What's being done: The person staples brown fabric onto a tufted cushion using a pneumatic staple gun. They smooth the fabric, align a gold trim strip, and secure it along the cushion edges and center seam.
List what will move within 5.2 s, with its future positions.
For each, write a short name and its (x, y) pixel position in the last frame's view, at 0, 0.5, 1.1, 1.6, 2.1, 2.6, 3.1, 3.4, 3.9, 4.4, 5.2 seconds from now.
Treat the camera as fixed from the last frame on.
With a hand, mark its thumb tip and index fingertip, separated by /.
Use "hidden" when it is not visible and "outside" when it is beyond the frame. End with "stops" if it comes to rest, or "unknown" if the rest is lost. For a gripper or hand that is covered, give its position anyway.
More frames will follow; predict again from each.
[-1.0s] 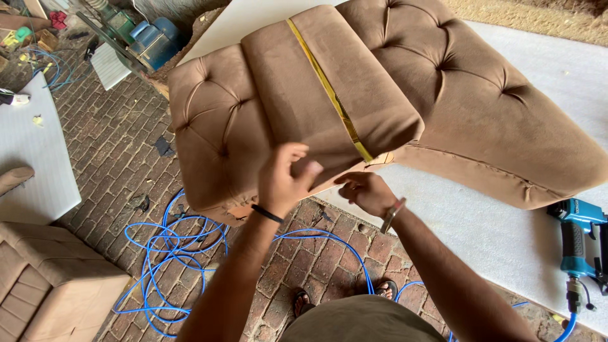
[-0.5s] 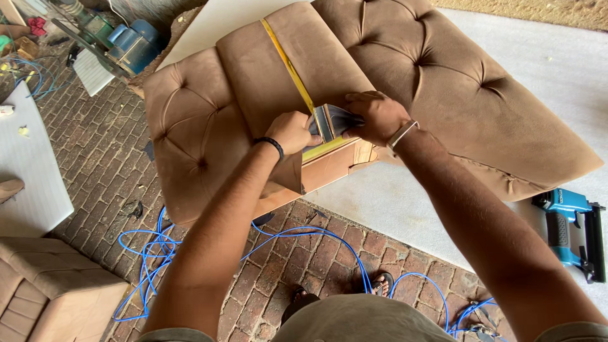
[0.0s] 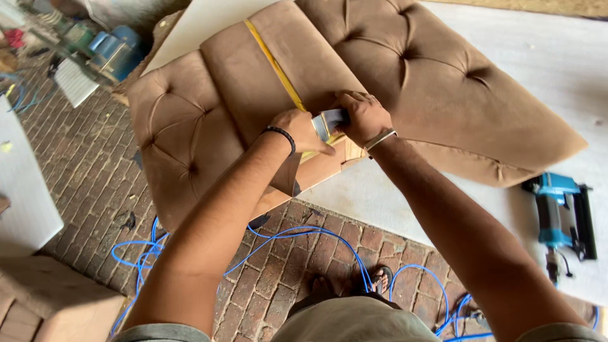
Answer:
blue pneumatic staple gun: (558, 216) (577, 220) (479, 233) (370, 159) (365, 171) (344, 176) (385, 160) (408, 139) (399, 137) (430, 197) (426, 201)
brown fabric cover panel: (277, 76) (290, 87) (284, 87) (280, 84) (280, 83) (275, 86) (273, 80) (278, 74) (276, 75) (279, 78) (286, 95)
gold trim strip: (276, 68) (278, 74) (277, 70) (278, 68) (279, 66) (276, 68) (277, 65) (278, 63) (276, 64) (275, 66) (291, 96)
left hand: (327, 152)/(306, 131) (327, 149)/(323, 132) (322, 145)/(317, 129) (339, 148)/(324, 136) (347, 138)/(340, 133) (346, 129)/(345, 127) (349, 134)/(337, 124) (343, 132)/(332, 125) (339, 132)/(329, 125) (330, 132)/(325, 125) (324, 169)/(327, 167)
right hand: (335, 130)/(333, 104) (516, 211)/(554, 196) (456, 238)/(485, 214) (365, 168)/(375, 177) (364, 174)/(375, 183) (350, 186)/(360, 194) (381, 164)/(387, 172) (403, 146)/(411, 154) (398, 146)/(406, 153) (427, 214)/(427, 188) (351, 167)/(346, 165)

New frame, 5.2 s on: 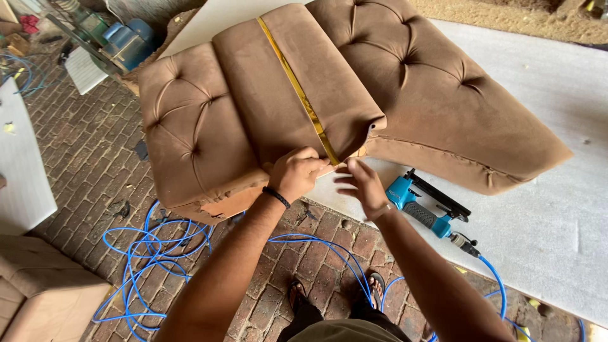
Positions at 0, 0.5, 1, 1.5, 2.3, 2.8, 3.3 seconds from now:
blue pneumatic staple gun: (422, 206) (422, 206) (422, 206) (421, 211) outside outside outside
gold trim strip: (298, 91) (292, 85) (290, 82) (290, 77) hidden hidden hidden
left hand: (324, 166)/(327, 165) (325, 157)/(312, 103) (319, 160)/(311, 102) (345, 171)/(337, 132) outside outside outside
right hand: (350, 167)/(345, 166) (328, 158)/(325, 179) (315, 153)/(314, 172) (392, 227)/(418, 191) outside outside outside

